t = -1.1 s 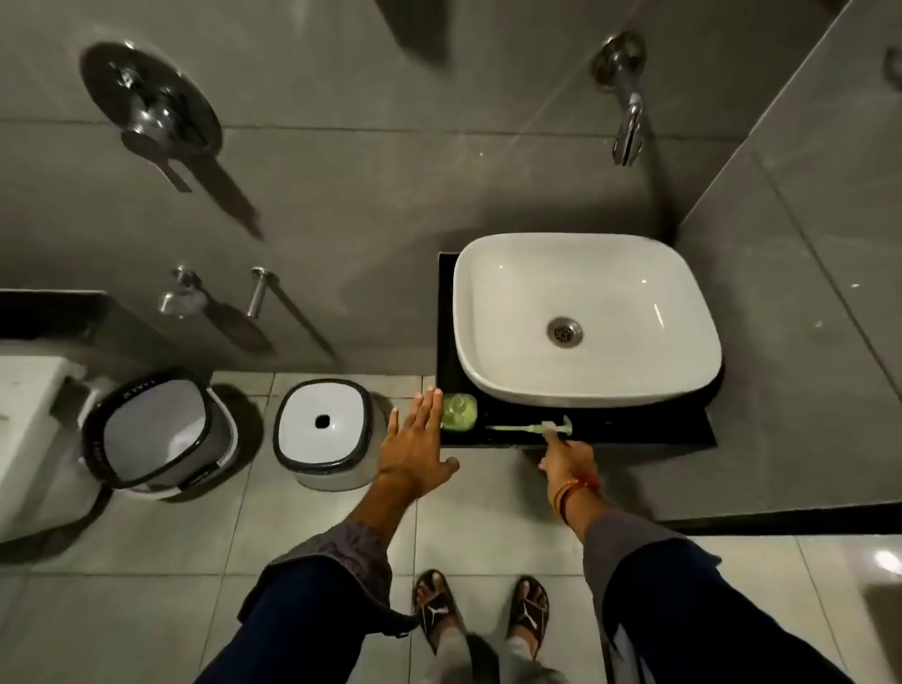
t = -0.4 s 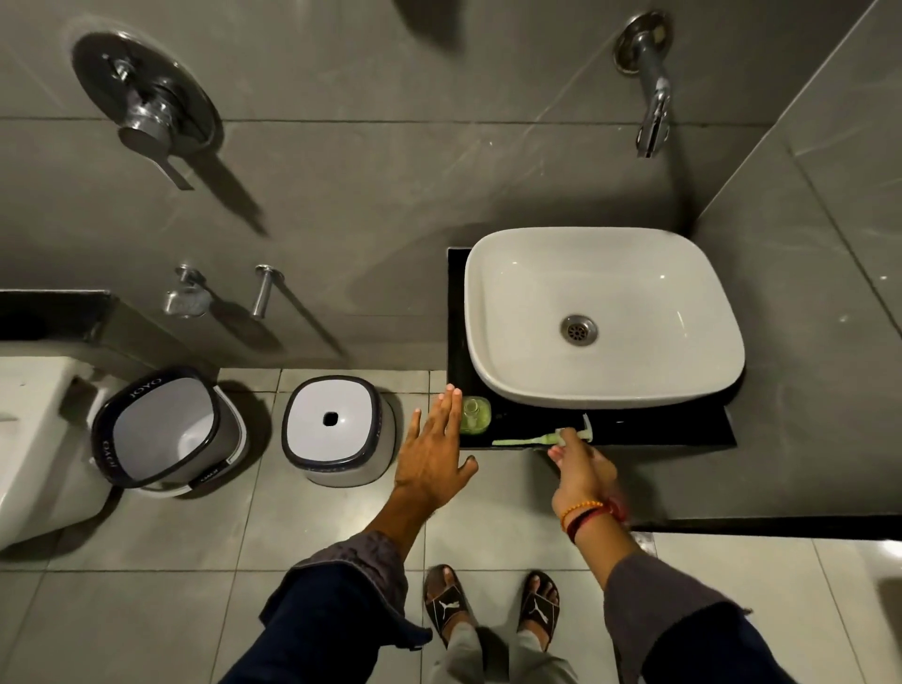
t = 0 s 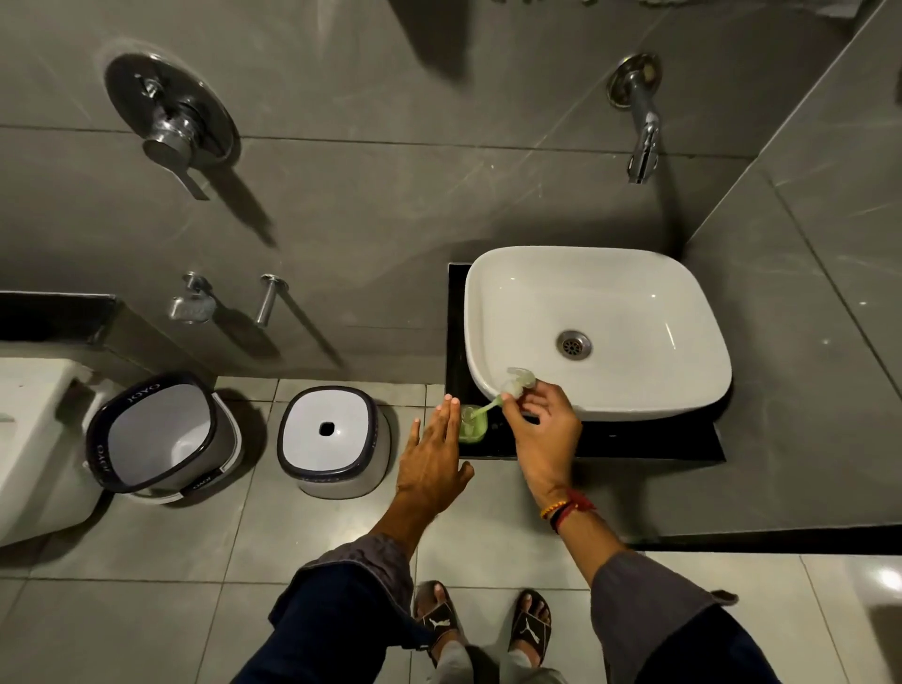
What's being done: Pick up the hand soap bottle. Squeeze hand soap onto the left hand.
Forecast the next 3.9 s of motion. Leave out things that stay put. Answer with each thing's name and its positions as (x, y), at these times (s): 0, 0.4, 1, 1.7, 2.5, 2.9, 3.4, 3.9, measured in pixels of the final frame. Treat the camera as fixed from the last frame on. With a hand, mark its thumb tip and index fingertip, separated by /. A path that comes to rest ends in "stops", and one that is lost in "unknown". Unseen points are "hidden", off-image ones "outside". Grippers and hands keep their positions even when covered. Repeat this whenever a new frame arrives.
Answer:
soap pump head with tube: (513, 386) (473, 405) (471, 410) (467, 412) (470, 410) stops
right hand: (504, 397)/(521, 383) (468, 414)/(476, 399) (454, 415)/(476, 396) (448, 413)/(477, 397) (453, 408)/(483, 404) (456, 406)/(480, 410) (454, 412)/(480, 423) (459, 408)/(482, 413)

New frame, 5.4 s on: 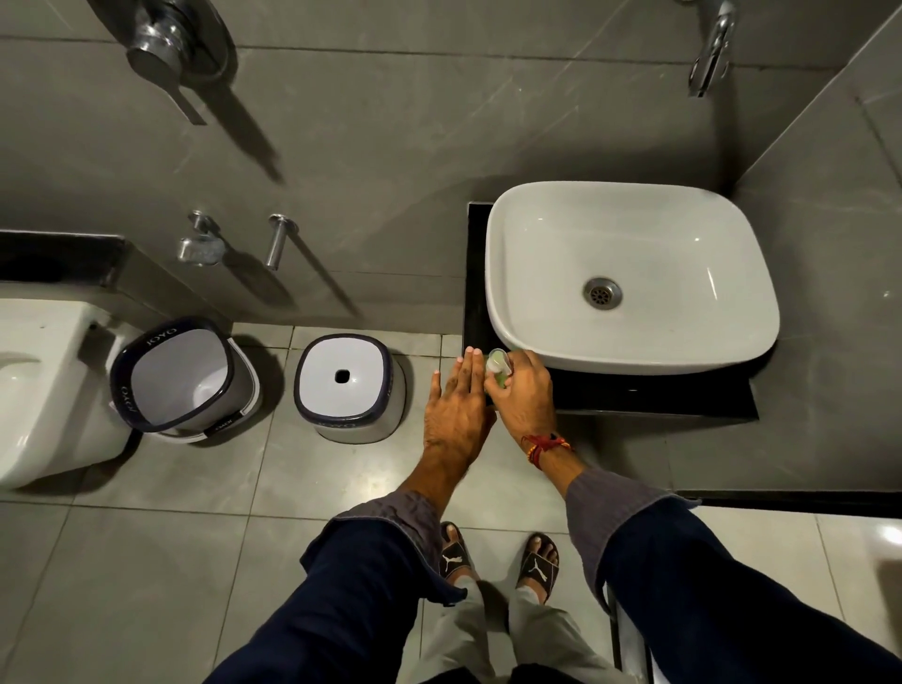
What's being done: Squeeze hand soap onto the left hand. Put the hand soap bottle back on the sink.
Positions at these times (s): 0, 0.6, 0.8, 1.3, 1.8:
soap pump head with tube: (498, 362) (496, 361) (496, 361) (496, 361) (483, 336)
green hand soap bottle: (498, 377) (496, 377) (496, 377) (496, 377) (484, 353)
left hand: (501, 402)/(476, 350) (492, 401)/(476, 350) (496, 402)/(476, 350) (492, 408)/(473, 349) (477, 385)/(461, 324)
right hand: (486, 369)/(500, 362) (481, 398)/(517, 354) (478, 395)/(513, 355) (495, 412)/(512, 368) (481, 390)/(494, 346)

